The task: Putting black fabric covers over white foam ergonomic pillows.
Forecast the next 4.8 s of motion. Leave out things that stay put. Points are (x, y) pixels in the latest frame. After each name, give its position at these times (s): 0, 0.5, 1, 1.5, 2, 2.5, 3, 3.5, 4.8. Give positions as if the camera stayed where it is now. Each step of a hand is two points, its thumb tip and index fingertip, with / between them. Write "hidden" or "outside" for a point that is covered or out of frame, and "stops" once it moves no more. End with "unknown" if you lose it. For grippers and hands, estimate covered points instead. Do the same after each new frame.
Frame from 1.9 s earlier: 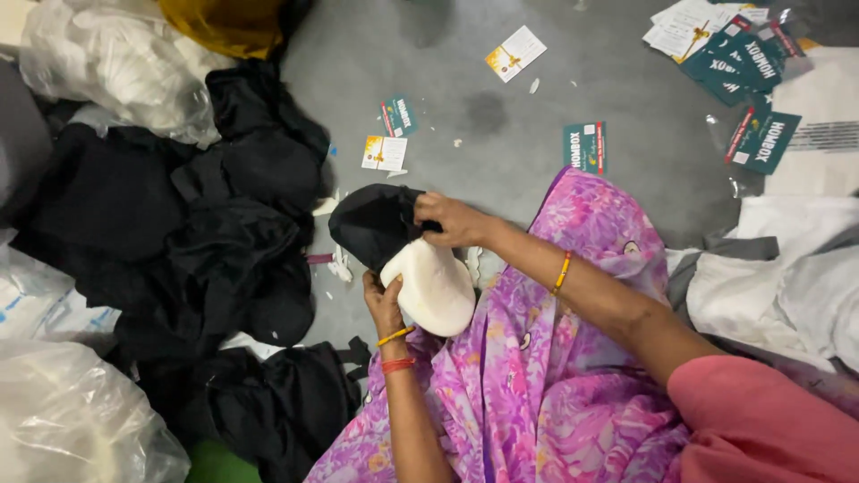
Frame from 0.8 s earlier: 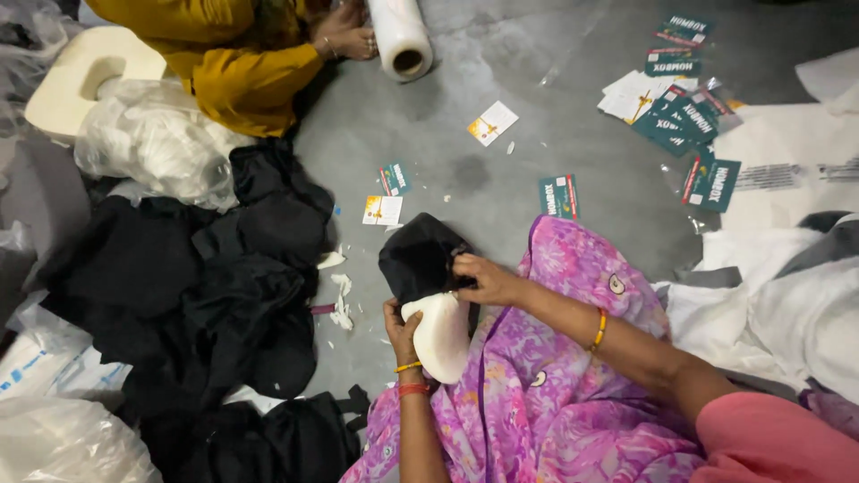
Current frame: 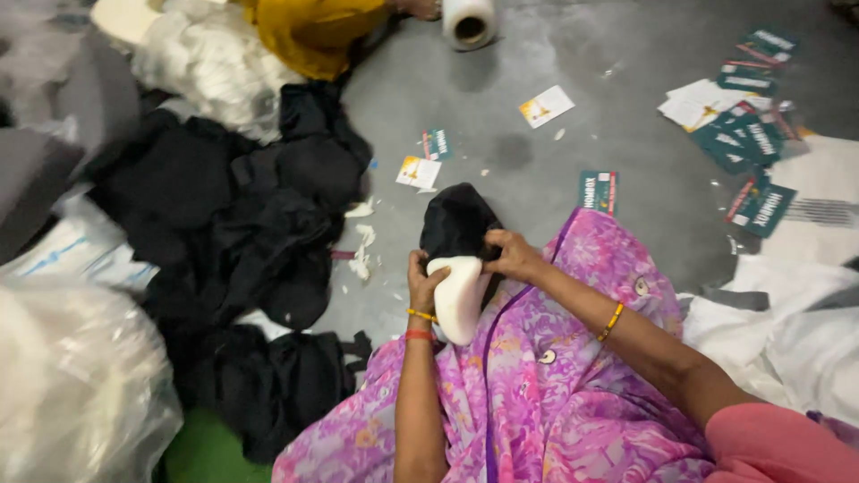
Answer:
white foam ergonomic pillow: (456, 294) (448, 291) (459, 282) (454, 262) (452, 274) (455, 268) (483, 255) (481, 247) (496, 294)
black fabric pillow cover: (458, 223) (443, 222) (442, 215) (429, 205) (429, 212) (428, 202) (452, 189) (429, 203) (429, 244)
left hand: (448, 269)/(430, 255) (441, 268)/(418, 261) (441, 268)/(423, 262) (425, 248)/(411, 250) (442, 252)/(408, 252) (430, 232)/(402, 232) (466, 234)/(443, 224) (478, 261)/(470, 249) (342, 265)/(342, 275)
right hand: (481, 268)/(490, 252) (474, 278)/(484, 253) (471, 254)/(485, 235) (460, 232)/(476, 225) (460, 246)/(471, 235) (458, 258)/(468, 241) (479, 240)/(501, 205) (482, 222)/(494, 210) (517, 271)/(505, 247)

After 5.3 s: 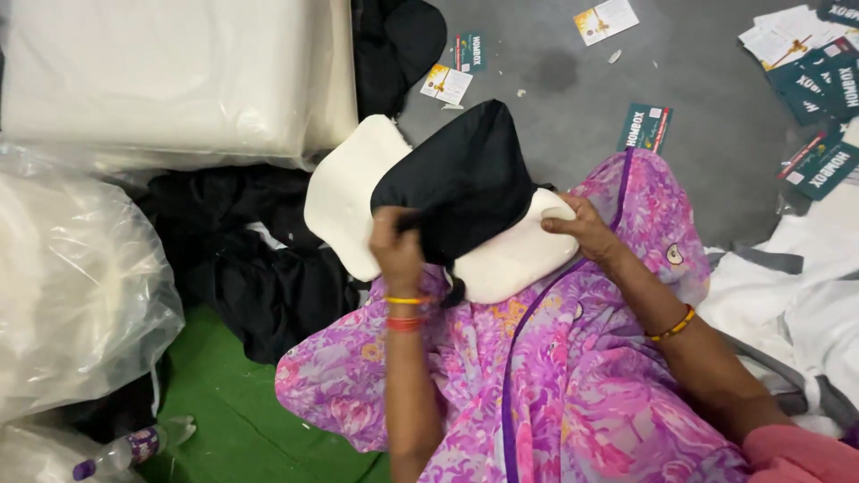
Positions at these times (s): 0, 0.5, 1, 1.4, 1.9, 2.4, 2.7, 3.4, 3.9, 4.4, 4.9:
white foam ergonomic pillow: (514, 250) (514, 250) (518, 264) (522, 262) (522, 262) (516, 254) (525, 227) (524, 243) (549, 240) (538, 219) (537, 197)
black fabric pillow cover: (456, 181) (456, 179) (462, 207) (462, 208) (461, 209) (450, 207) (449, 191) (449, 222) (463, 226) (480, 184) (476, 154)
left hand: (413, 226)/(411, 213) (351, 217)/(351, 211) (389, 214)/(387, 212) (393, 213)/(392, 217) (420, 217)/(406, 222) (454, 224)/(427, 220) (426, 222)/(414, 236) (412, 230)/(417, 231) (409, 232)/(403, 238) (438, 208)/(424, 193) (489, 202)/(458, 194)
right hand: (542, 225)/(535, 204) (549, 218)/(539, 203) (534, 226)/(550, 187) (497, 258)/(500, 247) (491, 259)/(490, 250) (498, 251)/(491, 246) (506, 251)/(484, 239) (502, 268)/(487, 248) (508, 292)/(505, 240) (534, 221)/(536, 199) (526, 193)/(531, 158)

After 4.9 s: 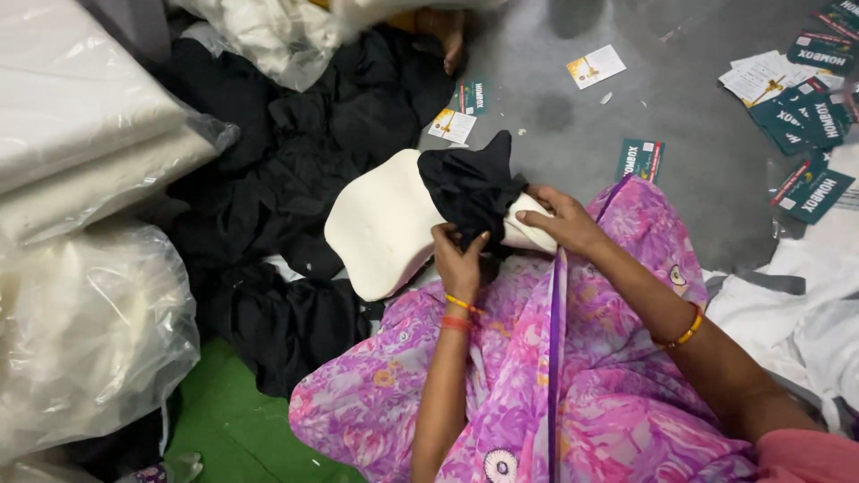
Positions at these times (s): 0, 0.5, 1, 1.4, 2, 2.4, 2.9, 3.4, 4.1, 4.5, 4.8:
white foam ergonomic pillow: (529, 225) (516, 216) (495, 231) (502, 255) (521, 265) (515, 258) (514, 271) (496, 258) (491, 258) (495, 252) (506, 258)
black fabric pillow cover: (471, 188) (483, 151) (509, 169) (514, 180) (523, 184) (514, 182) (506, 190) (493, 176) (485, 175) (479, 177) (487, 179)
left hand: (485, 232)/(455, 225) (454, 180)/(443, 180) (475, 212)/(472, 208) (474, 224)/(474, 225) (482, 222)/(485, 228) (476, 215)/(473, 221) (470, 210)/(471, 232) (468, 218)/(471, 218) (487, 236)/(466, 221) (489, 237)/(472, 214) (499, 244)/(476, 221)
right hand: (520, 223)/(523, 191) (527, 187)/(540, 145) (482, 193)/(482, 166) (488, 220)/(484, 200) (498, 259)/(502, 254) (491, 253)/(492, 241) (482, 278)/(487, 267) (495, 220)/(494, 210) (510, 213)/(504, 200) (515, 212)/(511, 188) (532, 212)/(523, 192)

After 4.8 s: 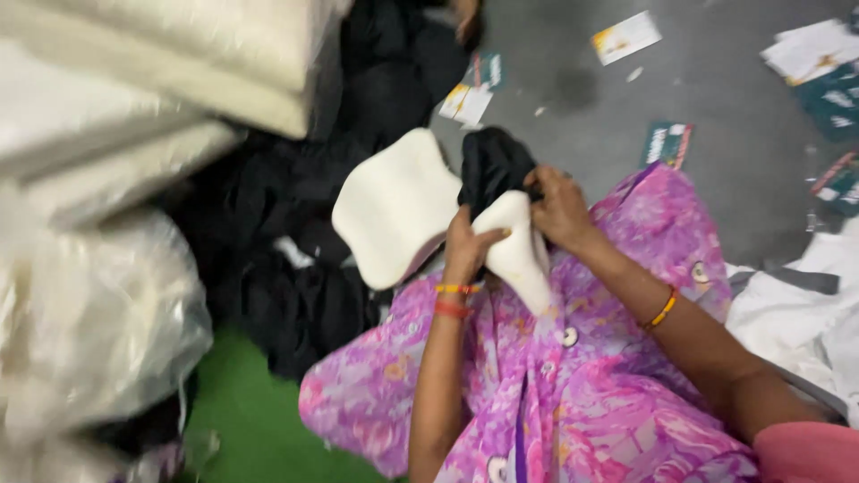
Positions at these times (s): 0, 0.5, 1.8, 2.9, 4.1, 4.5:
white foam ergonomic pillow: (514, 248) (514, 255) (524, 254) (548, 229) (485, 233) (506, 243)
black fabric pillow cover: (495, 166) (508, 175) (523, 181) (555, 179) (518, 212) (532, 215)
left hand: (507, 233)/(484, 210) (510, 236)/(488, 219) (504, 238)/(495, 235) (528, 222)/(523, 233) (451, 230)/(452, 244) (484, 223)/(474, 247)
right hand: (542, 199)/(532, 179) (529, 227)/(535, 205) (542, 205)/(551, 178) (542, 267)/(546, 234) (472, 250)/(477, 242) (503, 278)/(507, 268)

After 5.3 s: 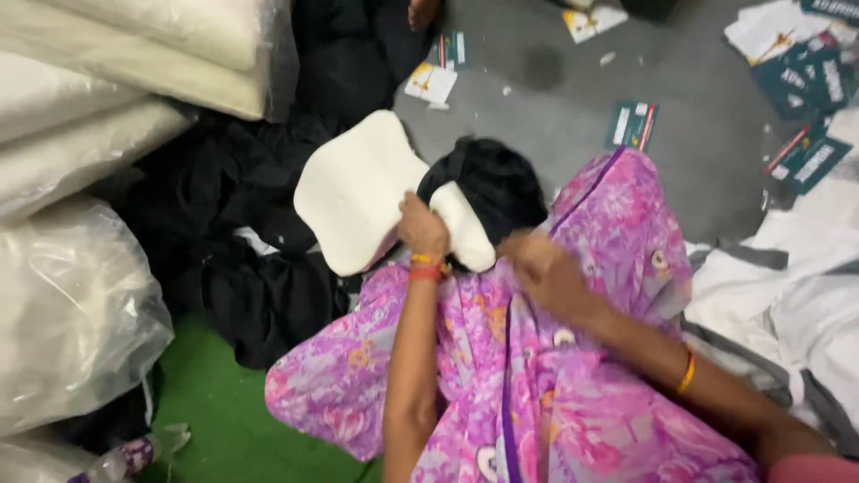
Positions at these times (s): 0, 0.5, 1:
white foam ergonomic pillow: (464, 225) (487, 227) (499, 225)
black fabric pillow cover: (491, 189) (513, 187) (524, 176)
left hand: (432, 214)/(413, 203) (462, 208)/(441, 187) (483, 205)/(469, 212)
right hand: (512, 265)/(502, 252) (482, 210)/(456, 151) (493, 187)/(490, 133)

